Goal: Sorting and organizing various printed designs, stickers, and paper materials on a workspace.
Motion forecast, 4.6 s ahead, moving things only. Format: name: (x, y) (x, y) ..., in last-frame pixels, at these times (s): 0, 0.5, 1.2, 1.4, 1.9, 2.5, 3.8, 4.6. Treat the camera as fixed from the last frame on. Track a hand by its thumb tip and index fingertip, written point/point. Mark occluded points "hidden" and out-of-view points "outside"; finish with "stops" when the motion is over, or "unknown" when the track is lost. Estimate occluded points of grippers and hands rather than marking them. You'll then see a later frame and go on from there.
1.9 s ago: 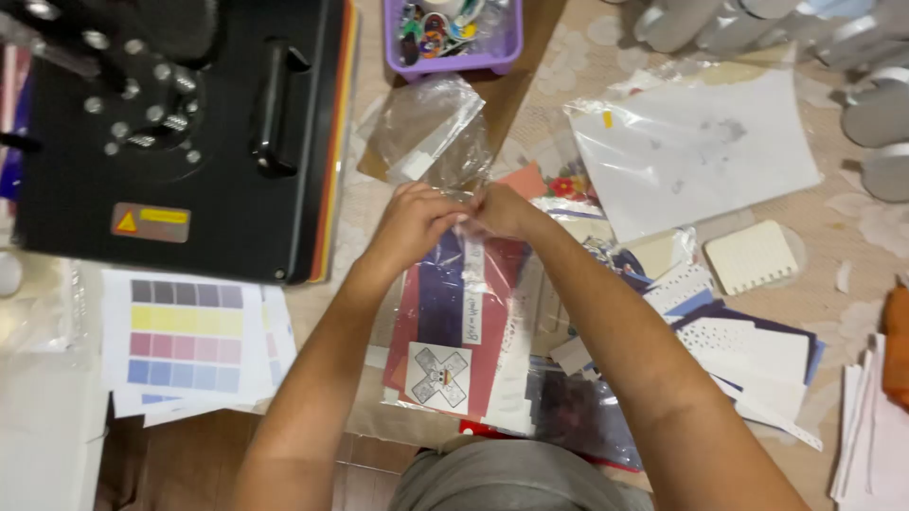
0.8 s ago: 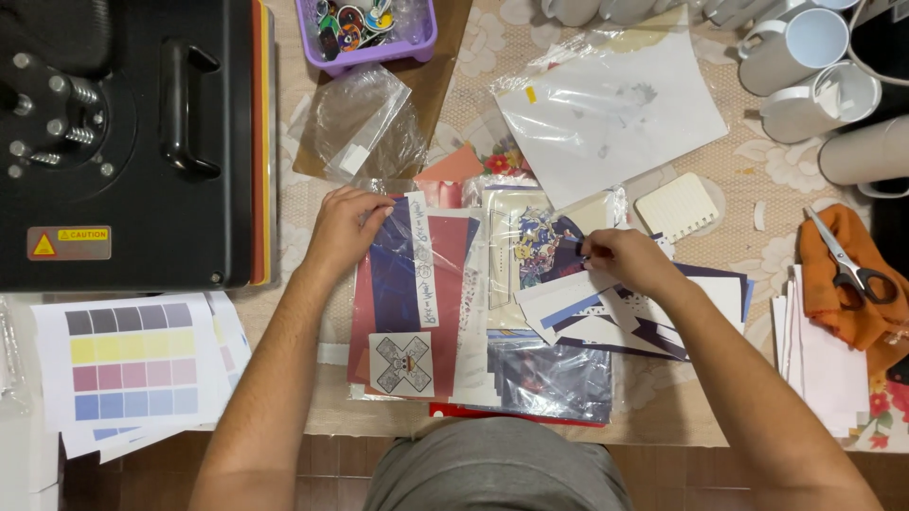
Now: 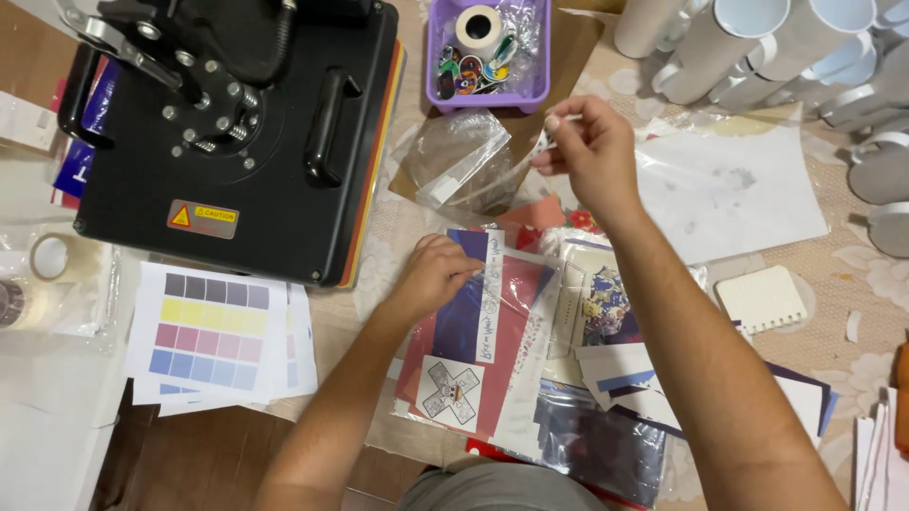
clear plastic sleeve of red and navy prints: (476, 338) (472, 335) (481, 328) (485, 332) (463, 320) stops
narrow white speckled strip: (514, 170) (502, 232) (515, 333) (515, 333) hidden hidden hidden hidden
bundle of blue and white paper strips: (622, 375) (622, 375) (622, 375) (626, 374) (631, 357) (594, 341) (544, 364) (548, 352)
dark purple strip with red lettering: hidden hidden hidden hidden hidden (701, 350) (694, 350) (620, 338)
left hand: (475, 272)/(484, 269) (472, 275)/(481, 270) (480, 247)/(489, 243) (482, 256)/(492, 248) (534, 321)/(542, 307) (583, 342)/(593, 336) (555, 336)/(563, 331) (545, 321)/(550, 324)
right hand: (550, 119)/(550, 120) (523, 163)/(521, 161) (612, 318)/(610, 312) (652, 389)/(636, 344) (641, 363)/(644, 357) (585, 346)/(606, 317) (657, 353)/(649, 338) (613, 348)/(638, 304)

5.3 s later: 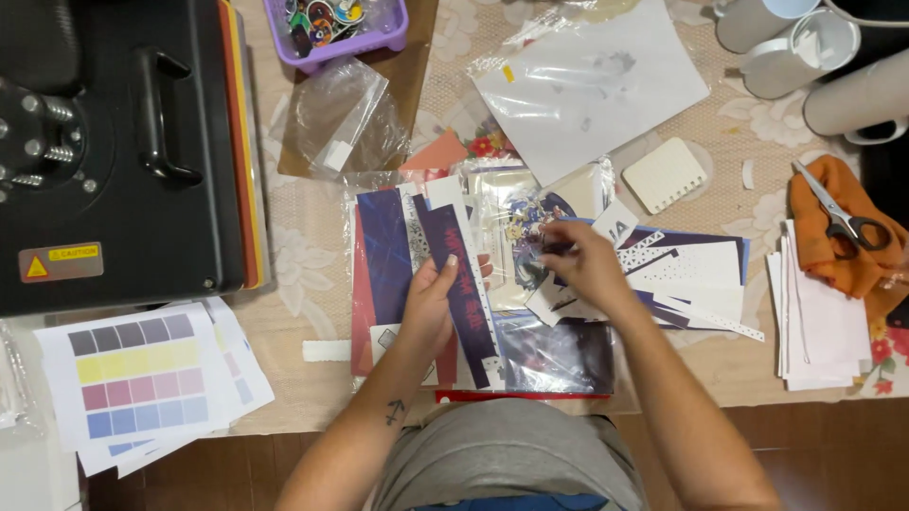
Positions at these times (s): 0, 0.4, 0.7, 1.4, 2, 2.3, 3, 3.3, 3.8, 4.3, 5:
bundle of blue and white paper strips: (445, 270) (443, 274) (442, 274) (470, 331) (478, 375) (545, 396) (574, 394) (567, 400) (538, 404) (522, 399) (492, 308)
dark purple strip with red lettering: (460, 284) (443, 288) (438, 287) hidden hidden hidden hidden hidden hidden hidden hidden
white strip with ALBIVERDE lettering: (589, 255) (576, 275) (569, 248) (442, 265) (466, 309) (531, 323) (560, 327) (546, 333) (534, 320) (524, 304) (494, 258)
white strip with triangle-patterned end: hidden hidden hidden hidden hidden hidden (554, 293) (568, 295) (580, 356) (574, 338) (511, 281)
left hand: (452, 255)/(461, 252) (434, 259)/(445, 252) (426, 261)/(436, 253) (448, 247)/(448, 231) (444, 295)/(441, 281) (497, 303)/(491, 286) (516, 305)/(505, 289) (505, 308)/(497, 293) (491, 282)/(501, 278) (480, 277)/(492, 269) (500, 253)/(497, 237)
right hand: (541, 262)/(545, 229) (598, 253)/(602, 242) (605, 209)/(616, 205) (477, 294)/(486, 276) (638, 282)/(634, 257) (634, 283)/(628, 254) (578, 303)/(577, 289) (588, 285)/(589, 278) (574, 354)/(565, 354) (588, 347)/(579, 347) (525, 340)/(518, 336)

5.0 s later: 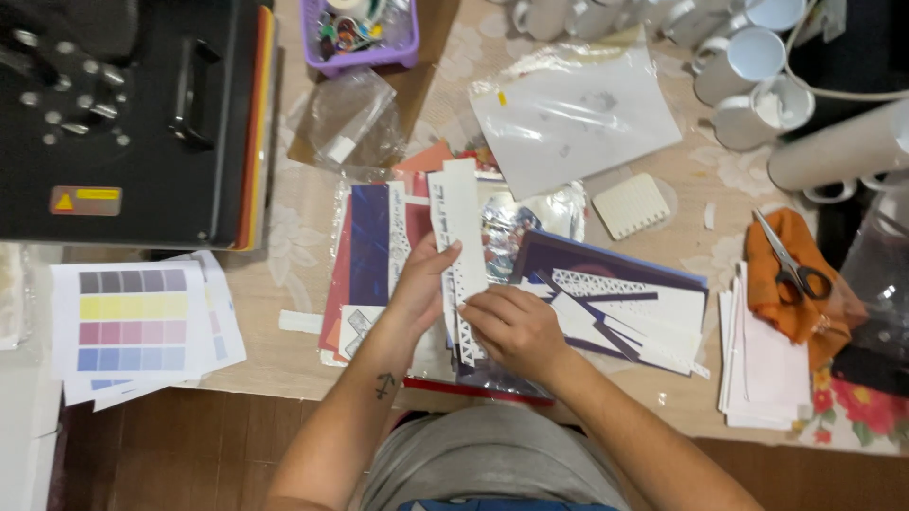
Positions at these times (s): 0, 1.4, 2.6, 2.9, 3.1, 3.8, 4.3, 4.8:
bundle of blue and white paper strips: (449, 291) (478, 317) (443, 303) (460, 302) (475, 299) (463, 300) (446, 301) (449, 305)
white strip with ALBIVERDE lettering: (442, 234) (487, 252) (434, 245) (450, 242) (472, 246) (464, 240) (444, 242) (444, 246)
white strip with triangle-patterned end: (464, 265) (497, 302) (453, 293) (470, 289) (492, 311) (479, 292) (462, 291) (463, 294)
small blue paper piece: hidden (504, 300) (441, 292) (456, 291) (458, 291) (468, 291) (450, 294) (452, 297)
thin dark purple strip: (615, 297) (615, 297) (572, 291) (547, 274) (482, 283) (454, 282) (438, 287) (439, 291)
bunch of thin purple and navy strips: hidden hidden (591, 331) (591, 331) (591, 331) (554, 284) (580, 309) (574, 286)
left hand: (461, 242)/(463, 230) (485, 275)/(496, 270) (439, 277)/(448, 266) (451, 274)/(448, 268) (452, 276)/(464, 269) (451, 280)/(457, 268) (424, 290)/(430, 281) (426, 292)/(432, 282)
right hand: (465, 314)/(459, 311) (525, 299)/(521, 304) (573, 305)/(574, 294) (534, 264)/(532, 269) (466, 273)/(476, 270) (541, 301)/(546, 274) (594, 313)/(602, 295) (563, 278)/(583, 241)

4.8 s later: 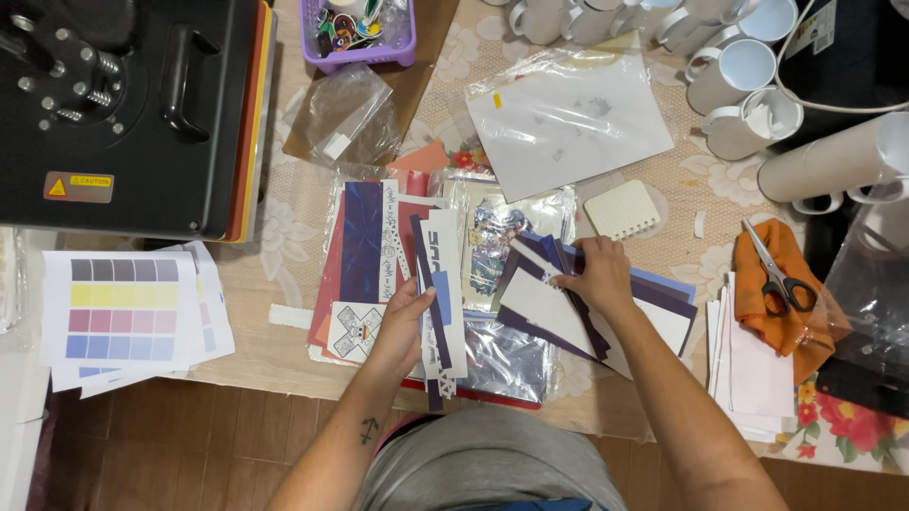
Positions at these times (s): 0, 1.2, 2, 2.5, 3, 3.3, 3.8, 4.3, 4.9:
bundle of blue and white paper strips: (440, 305) (447, 278) (428, 284) (414, 267) (422, 264) (433, 269) (439, 283) (436, 287) (448, 284)
thin dark purple strip: (430, 291) (430, 236) (395, 236) (371, 231) (385, 224) (400, 241) (422, 267) (420, 273) hidden
bunch of thin purple and navy strips: (565, 291) (476, 276) (456, 293) (464, 340) (454, 306) (423, 263) (431, 278) (429, 284) (442, 284)
black and white diamond-patterned strip: (547, 308) hidden hidden hidden hidden hidden (559, 294) (559, 304) (515, 303)
left hand: (418, 291)/(425, 282) (460, 251)/(465, 244) (426, 258)/(434, 249) (404, 241)/(413, 230) (423, 239)/(424, 230) (433, 253)/(432, 239) (438, 265)/(438, 251) (435, 270)/(434, 257) (453, 271)/(460, 249)
right hand: (555, 283)/(576, 247) (471, 226)/(481, 214) (452, 243)/(462, 228) (460, 295)/(466, 299) (443, 273)/(457, 255) (420, 223)/(432, 194) (567, 334)/(587, 295) (574, 318)/(585, 305) (533, 341)/(535, 328)

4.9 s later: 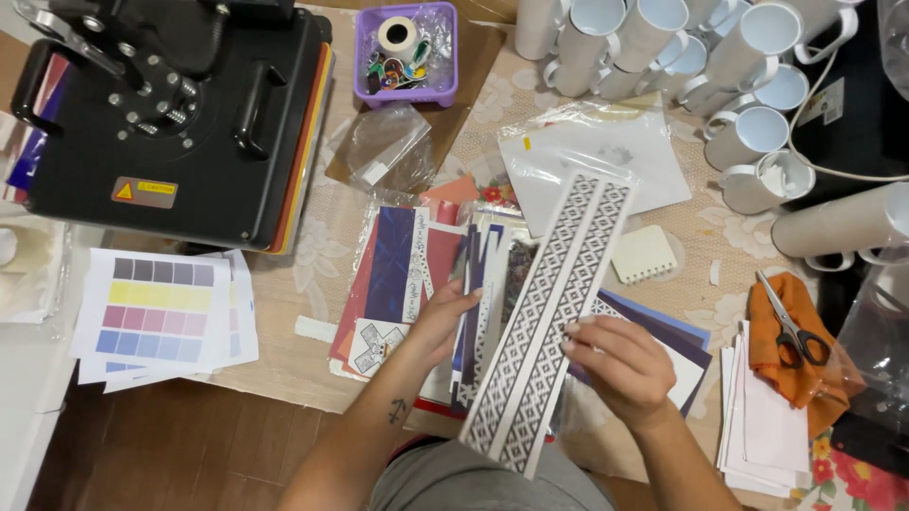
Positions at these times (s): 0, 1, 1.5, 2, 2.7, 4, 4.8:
bundle of blue and white paper strips: (476, 305) (452, 302) (457, 281) (462, 260) hidden hidden hidden
black and white diamond-patterned strip: (547, 324) (477, 302) (486, 303) (482, 309) (479, 307) (442, 200) (421, 213)
white sheet with fading triangle pattern: (668, 366) (619, 349) (620, 347) (618, 349) (613, 361) (452, 302) (441, 314)
purple sheet with pink skull emblem: (670, 343) (670, 343) (670, 343) (670, 343) (670, 343) (613, 341) (610, 339)
left hand: (483, 293)/(489, 273) (472, 281)/(476, 271) (479, 278)/(486, 267) (477, 283)/(482, 274) (469, 282)/(475, 274) (436, 279)/(432, 262) (426, 290)/(422, 274)
right hand: (565, 358)/(567, 347) (604, 358)/(628, 329) (602, 355)/(628, 324) (580, 331)/(591, 295) (597, 316)/(599, 308) (620, 352)/(634, 310) (581, 309)/(591, 283)

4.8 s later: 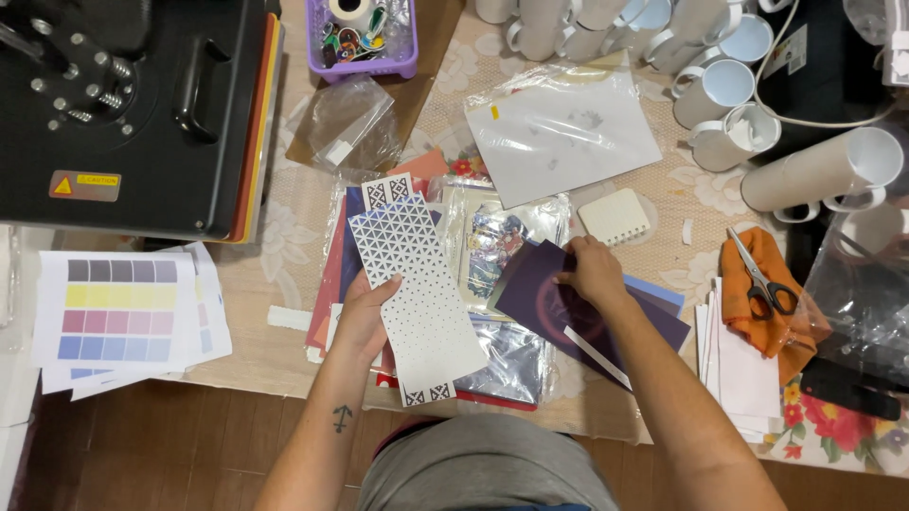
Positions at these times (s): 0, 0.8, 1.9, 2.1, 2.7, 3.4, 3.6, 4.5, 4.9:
purple sheet with pink skull emblem: (589, 308) (573, 271) (450, 240) (416, 248) (417, 267) (466, 280) (438, 285) (414, 279) (417, 286)
thin white dotted strip: (596, 358) (596, 358) (596, 358) (596, 358) (570, 330) (419, 284) (410, 285) (416, 275) hidden
purple to green gradient sheet: hidden (589, 321) (589, 321) (589, 321) (589, 321) (589, 321) (584, 307) (617, 241) (472, 253)
left hand: (400, 272)/(395, 256) (396, 270)/(391, 253) (420, 238)/(412, 216) (387, 247)/(379, 228) (393, 260)/(385, 240) (454, 280)/(438, 259) (428, 289)/(409, 267) (399, 282)/(385, 261) (406, 239)/(419, 241)
right hand: (559, 281)/(568, 254) (610, 240)/(611, 231) (533, 171)/(542, 165) (554, 260)/(565, 242) (560, 326)/(565, 323) (501, 234)/(506, 211) (592, 282)/(602, 259) (650, 234)/(646, 227) (506, 248)/(510, 238)

